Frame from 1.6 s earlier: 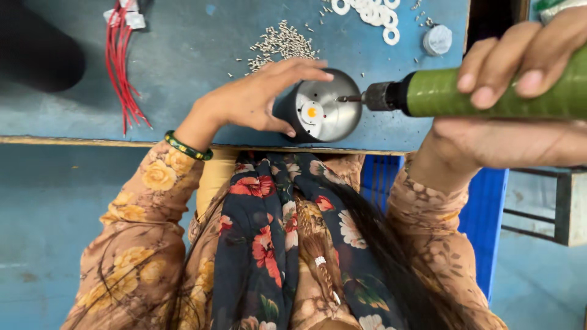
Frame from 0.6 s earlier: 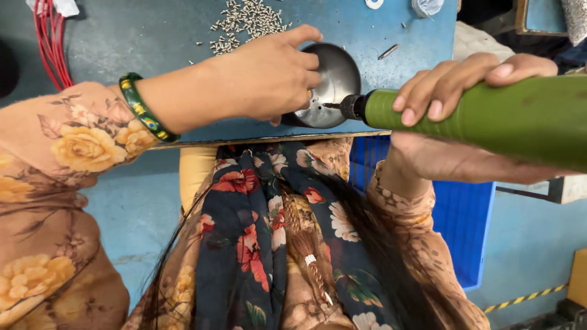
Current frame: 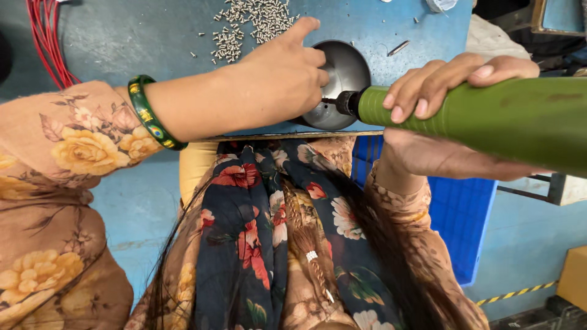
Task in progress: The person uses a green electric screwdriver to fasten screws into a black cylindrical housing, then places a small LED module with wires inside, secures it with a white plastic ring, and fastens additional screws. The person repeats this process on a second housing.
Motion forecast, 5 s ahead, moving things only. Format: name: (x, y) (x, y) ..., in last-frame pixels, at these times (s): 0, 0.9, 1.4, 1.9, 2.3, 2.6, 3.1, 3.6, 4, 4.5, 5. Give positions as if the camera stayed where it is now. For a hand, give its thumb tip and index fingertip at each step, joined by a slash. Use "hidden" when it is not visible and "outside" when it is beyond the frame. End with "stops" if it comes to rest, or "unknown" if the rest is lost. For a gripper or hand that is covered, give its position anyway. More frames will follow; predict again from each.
green electric screwdriver: (468, 112) (482, 99) (487, 81) (483, 97) (478, 103) (479, 128) (465, 165) (458, 158) (458, 156) (483, 144) (483, 145)
black cylindrical housing: (330, 85) (328, 78) (316, 83) (304, 90) stops
small silver screw: hidden hidden hidden hidden hidden hidden (251, 81) (302, 128) (301, 132) (332, 111) (332, 109)
left hand: (295, 96)/(292, 98) (298, 90)/(295, 90) (279, 98)/(280, 101) (264, 121)/(265, 97) (213, 53)/(203, 45) (225, 48)/(218, 43) (247, 87)/(238, 80) (293, 129)/(298, 96) (296, 131)/(303, 98) (298, 138)/(301, 113) (234, 106)/(251, 86)
right hand: (549, 177)/(481, 77) outside/(555, 73) outside/(526, 41) (571, 147)/(516, 65) (579, 146)/(515, 65) (582, 177)/(502, 94) (449, 195)/(547, 147) (571, 208)/(503, 184) outside/(510, 187) (563, 213)/(528, 182) (560, 209)/(534, 170)

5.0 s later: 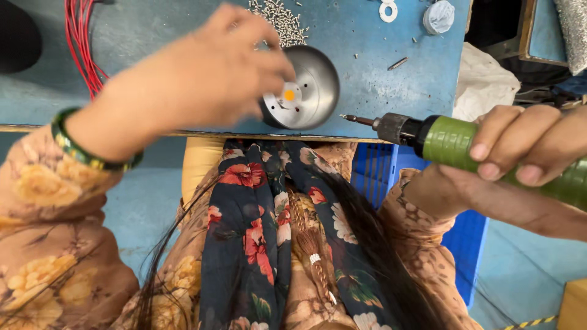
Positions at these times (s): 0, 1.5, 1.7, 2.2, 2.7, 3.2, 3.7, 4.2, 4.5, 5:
green electric screwdriver: (486, 152) (452, 91) (451, 88) (446, 57) (433, 49) (477, 57) (472, 123) (459, 157) stops
black cylindrical housing: (299, 88) (317, 98) (319, 97) (330, 99) (327, 89) (296, 67) (322, 113) (334, 115) (337, 113) (339, 112)
left hand: (251, 111)/(269, 92) (279, 119)/(277, 122) (282, 117)/(279, 120) (292, 123)/(290, 123) (295, 114)/(292, 117) (264, 66)/(262, 65) (292, 144)/(297, 130) (295, 134)/(291, 133) (300, 138)/(295, 133) (301, 137)/(297, 131)
right hand: (562, 210)/(535, 175) (569, 143)/(473, 58) (571, 142)/(468, 50) outside/(464, 25) (496, 96)/(394, 20) outside outside/(492, 89) (556, 224)/(459, 126) (557, 214)/(460, 122) (563, 222)/(464, 126)

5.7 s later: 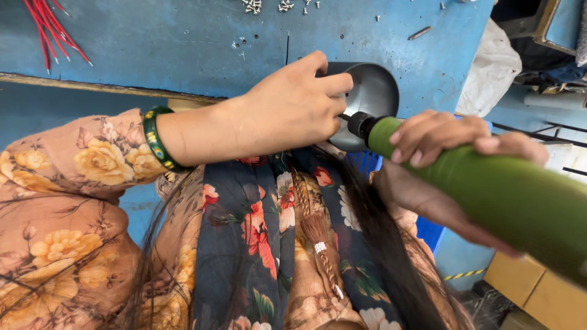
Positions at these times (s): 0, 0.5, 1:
green electric screwdriver: (472, 174) (473, 175) (539, 116)
black cylindrical housing: (358, 105) (357, 104) (351, 94)
left hand: (321, 128)/(314, 121) (322, 127)/(314, 122) (317, 114)/(318, 112)
right hand: (523, 257)/(490, 146) (534, 247)/(483, 147) outside

